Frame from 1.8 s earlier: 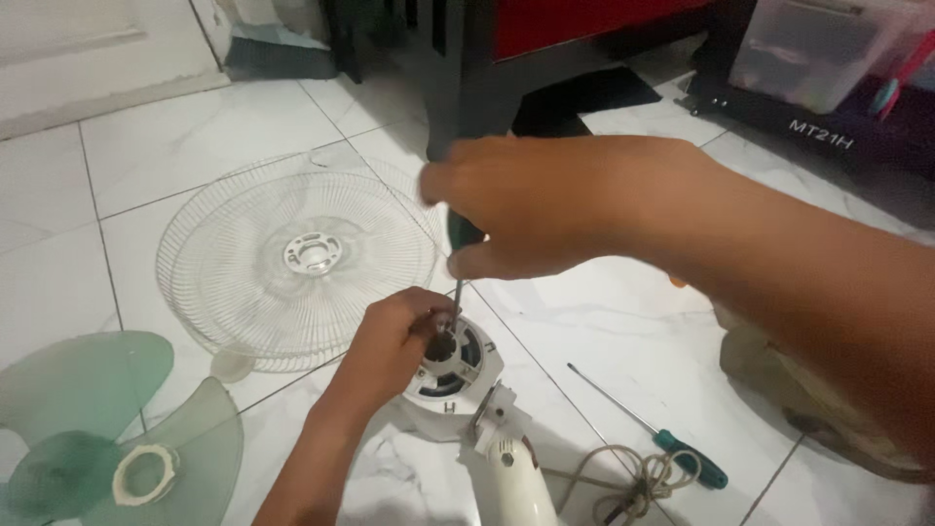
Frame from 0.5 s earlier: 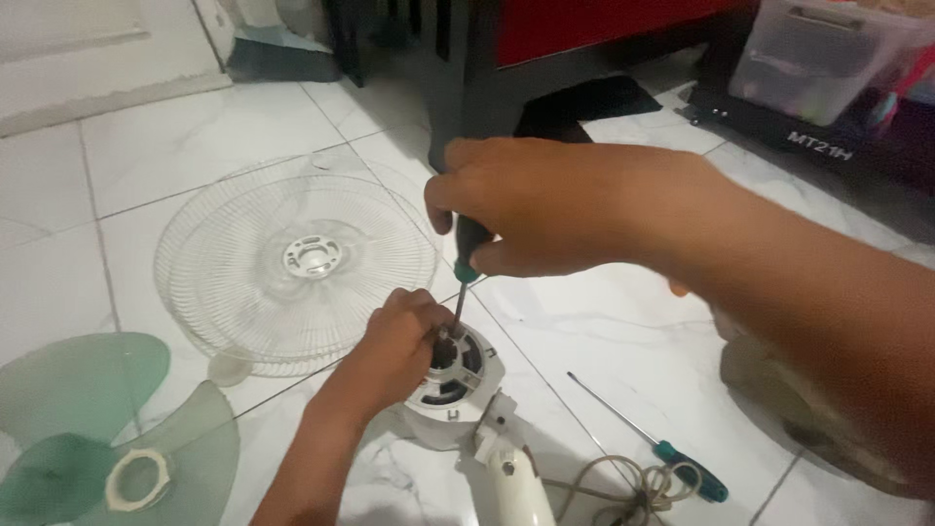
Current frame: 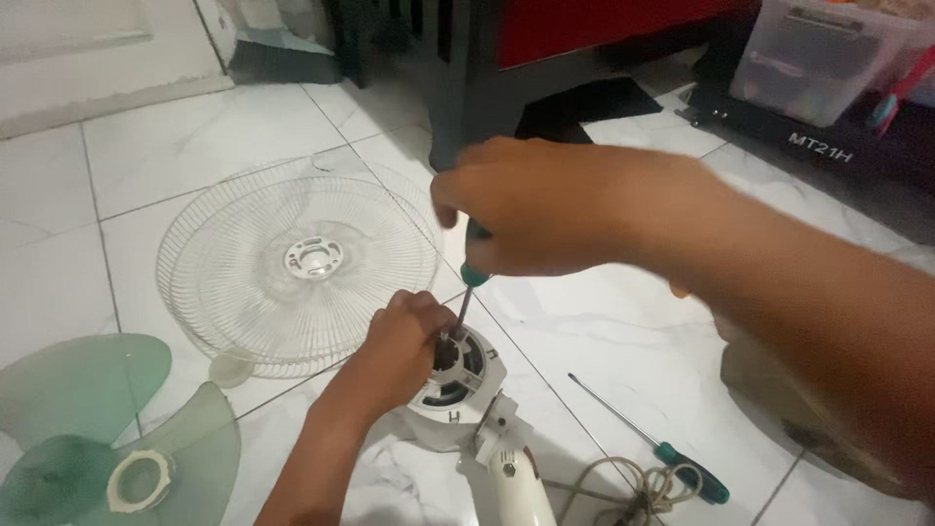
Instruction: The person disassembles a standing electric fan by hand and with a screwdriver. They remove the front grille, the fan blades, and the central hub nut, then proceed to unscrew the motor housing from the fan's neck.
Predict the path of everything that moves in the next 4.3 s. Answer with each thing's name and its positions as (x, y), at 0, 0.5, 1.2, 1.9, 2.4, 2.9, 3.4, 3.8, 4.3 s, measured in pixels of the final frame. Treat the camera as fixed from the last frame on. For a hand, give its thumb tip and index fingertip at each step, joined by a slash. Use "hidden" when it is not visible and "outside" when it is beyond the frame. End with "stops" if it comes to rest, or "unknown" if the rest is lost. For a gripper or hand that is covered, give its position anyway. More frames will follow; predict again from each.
green-handled Phillips screwdriver: (473, 272) (465, 264) (468, 268) (499, 261) (469, 302) (460, 287) (445, 297) (428, 338) (446, 332)
left hand: (431, 333)/(453, 334) (429, 340)/(449, 336) (429, 336)/(448, 334) (427, 332)/(449, 331) (431, 327)/(448, 325) (429, 329)/(440, 325) (418, 329)/(420, 335) (411, 366)/(412, 368) (427, 398)/(418, 386)
right hand: (466, 253)/(457, 225) (457, 241)/(481, 222) (476, 264)/(449, 230) (510, 248)/(489, 215) (476, 287)/(472, 250) (455, 315)/(455, 276) (439, 324)/(443, 284) (424, 349)/(415, 311) (445, 365)/(437, 320)

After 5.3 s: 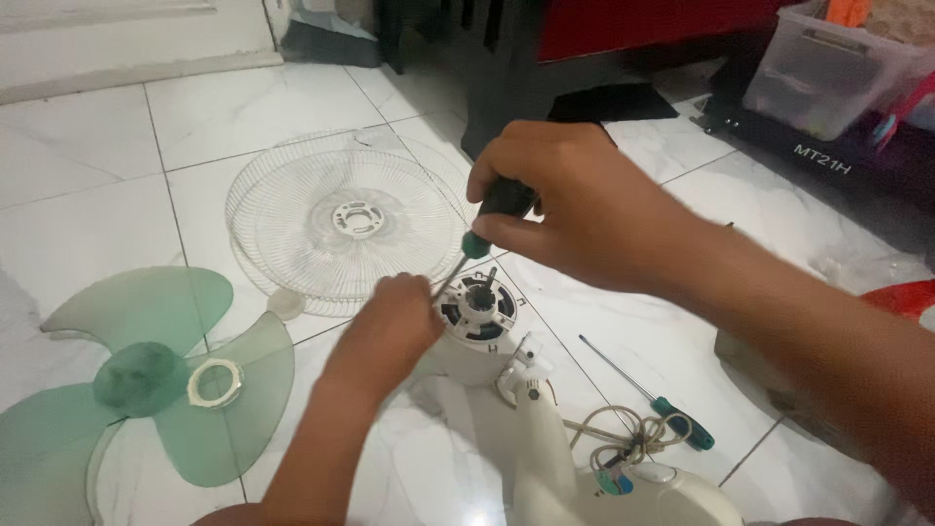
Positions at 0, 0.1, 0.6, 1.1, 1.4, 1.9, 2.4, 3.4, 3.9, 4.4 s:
green-handled Phillips screwdriver: (476, 243) (461, 243) (399, 282) (401, 297) (405, 293) (428, 271) (438, 253) (485, 245) (474, 244) (472, 240)
white fan body with motor housing: (485, 339) (485, 339) (485, 339) (485, 339) (485, 339) (485, 339) (485, 339) (501, 329) stops
left hand: (430, 320)/(423, 317) (393, 320)/(388, 316) (355, 361)/(356, 361) (355, 354)/(356, 345) (351, 349)/(352, 339) (337, 339)/(336, 330) (422, 293)/(428, 300) (477, 262)/(482, 279) stops
right hand: (483, 233)/(485, 199) (463, 233)/(469, 203) (394, 277)/(400, 256) (398, 295)/(401, 273) (404, 290)/(405, 268) (425, 264)/(432, 240) (434, 235)/(448, 208) (506, 291)/(497, 281) (500, 294)/(497, 294) (501, 293)/(500, 282)

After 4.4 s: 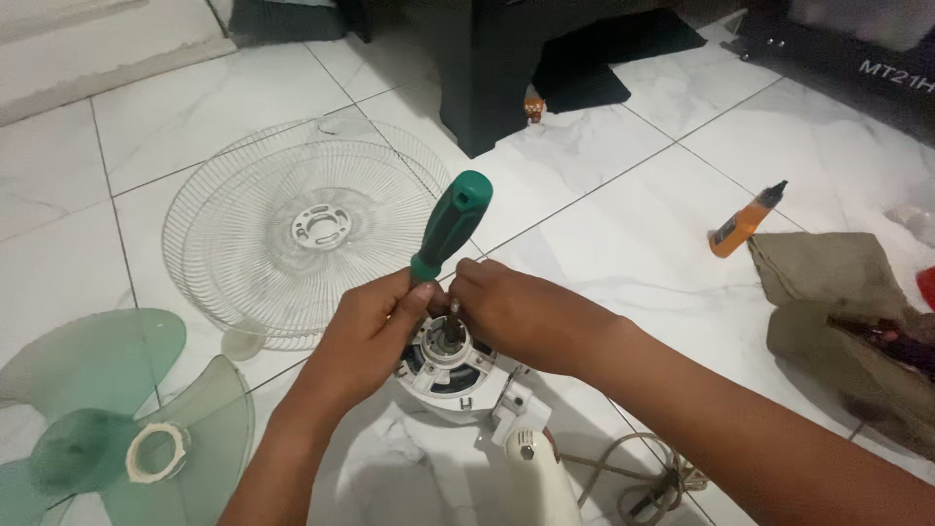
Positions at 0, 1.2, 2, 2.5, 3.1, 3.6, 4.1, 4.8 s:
green-handled Phillips screwdriver: (428, 263) (428, 260) (429, 260) (429, 262) (432, 263) (404, 260) (323, 311) (331, 348)
left hand: (427, 289)/(445, 306) (431, 286)/(444, 306) (430, 288)/(445, 308) (432, 288)/(449, 304) (432, 292)/(447, 311) (411, 286)/(424, 308) (329, 337)/(336, 375) (315, 384)/(326, 394)
right hand: (471, 324)/(469, 309) (470, 322)/(479, 315) (472, 323)/(472, 315) (474, 334)/(466, 308) (478, 329)/(479, 310) (478, 243)/(486, 234) (352, 387)/(349, 372) (345, 392)/(355, 395)

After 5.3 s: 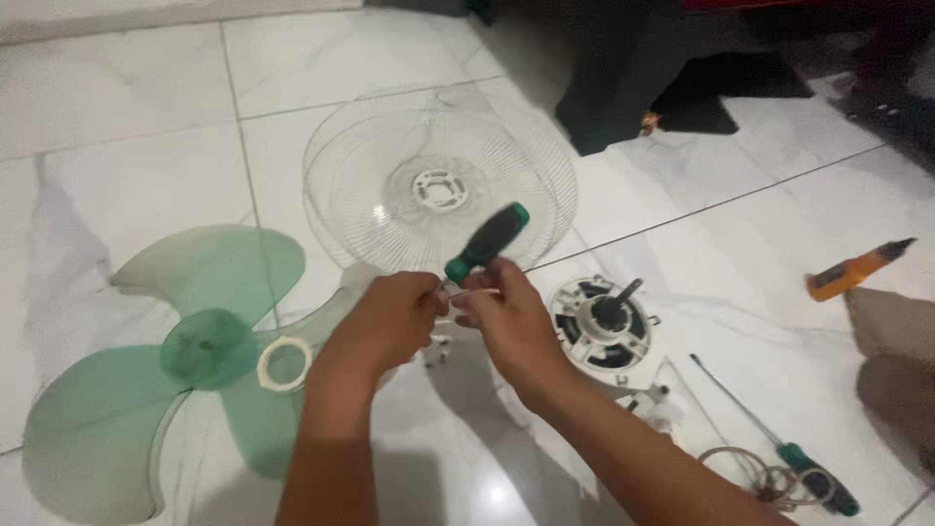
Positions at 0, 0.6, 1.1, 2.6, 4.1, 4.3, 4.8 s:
green-handled Phillips screwdriver: (462, 266) (724, 148) (672, 289) (638, 303) stops
long green-handled flathead screwdriver: (782, 446) (782, 446) (782, 446) (777, 359) (828, 444) (840, 453) (847, 463)
white fan body with motor housing: (605, 357) (605, 357) (627, 354) (621, 364) (620, 359) (617, 365) (620, 369)
left hand: (435, 295)/(438, 310) (591, 270)/(576, 245) (645, 392)/(607, 293) (612, 415)/(602, 291) (616, 407)/(602, 284) stops
right hand: (466, 289)/(467, 270) (740, 109)/(723, 134) (652, 276)/(665, 283) (750, 361)/(735, 327) (749, 442)/(708, 405) (722, 422)/(764, 440) (758, 442)/(711, 419)

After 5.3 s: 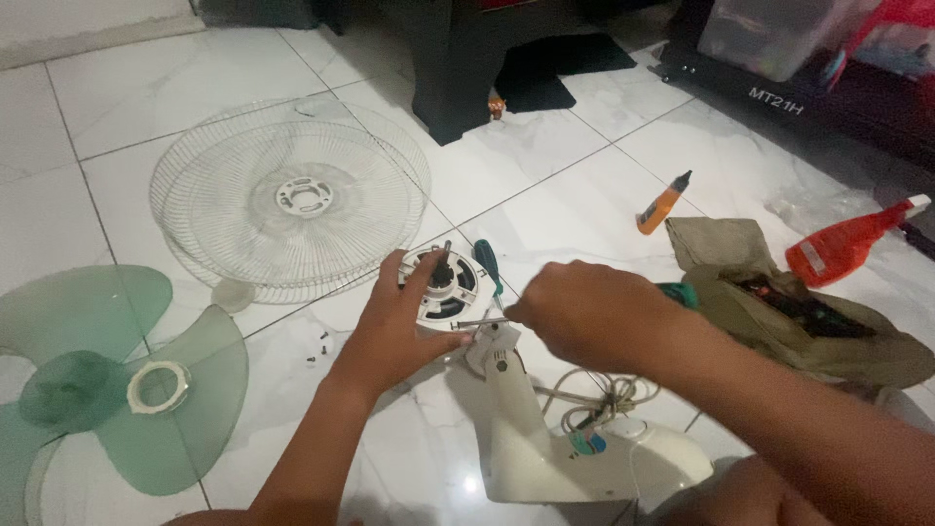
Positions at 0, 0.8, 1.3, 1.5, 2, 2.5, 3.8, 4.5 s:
long green-handled flathead screwdriver: (577, 308) (565, 315) (576, 307) (577, 301) (568, 311) (571, 298) (530, 267) (555, 296)
left hand: (471, 343)/(442, 252) (462, 337)/(416, 261) stops
right hand: (535, 325)/(521, 321) (534, 328)/(514, 321) (540, 325)/(516, 310) (538, 321)/(523, 313) (528, 321)/(516, 319) (527, 310)/(537, 313) (474, 331)/(461, 263) (479, 345)/(460, 249)

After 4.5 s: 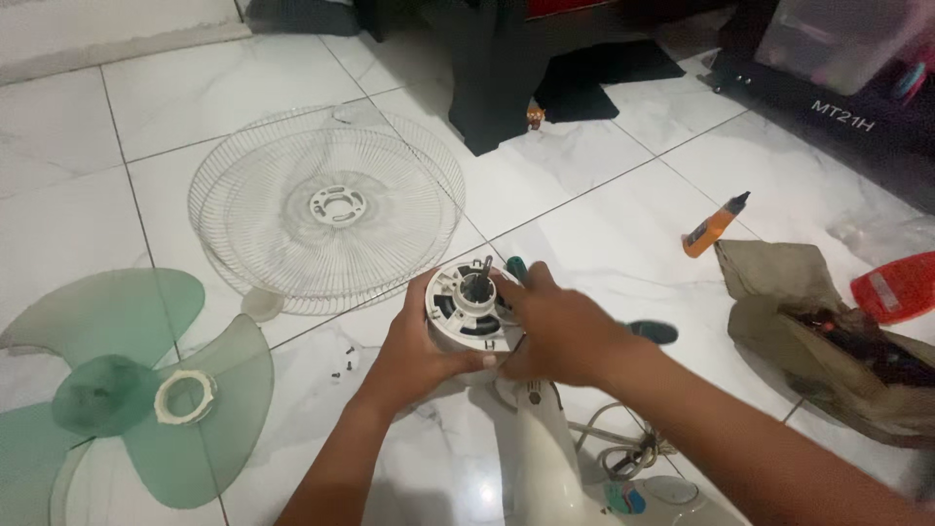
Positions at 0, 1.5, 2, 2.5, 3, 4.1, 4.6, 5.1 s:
long green-handled flathead screwdriver: (599, 329) (557, 387) (558, 390) (551, 362) (539, 345) (523, 370) (541, 379) (616, 386)
white fan body with motor housing: (482, 330) (487, 333) (489, 333) (487, 332) (486, 329) (485, 329) (490, 333) (509, 357)
left hand: (499, 363)/(454, 275) (429, 293)/(434, 294) (437, 298)/(435, 290) (437, 300)/(437, 291) (436, 299)/(436, 289) (435, 324)/(436, 289) (477, 344)/(441, 289) (487, 400)/(483, 290)
right hand: (514, 376)/(497, 270) (537, 407)/(531, 383) (553, 423)/(532, 380) (553, 387)/(550, 360) (546, 362)/(545, 344) (522, 392)/(530, 384) (539, 401)/(551, 391) (626, 408)/(630, 389)

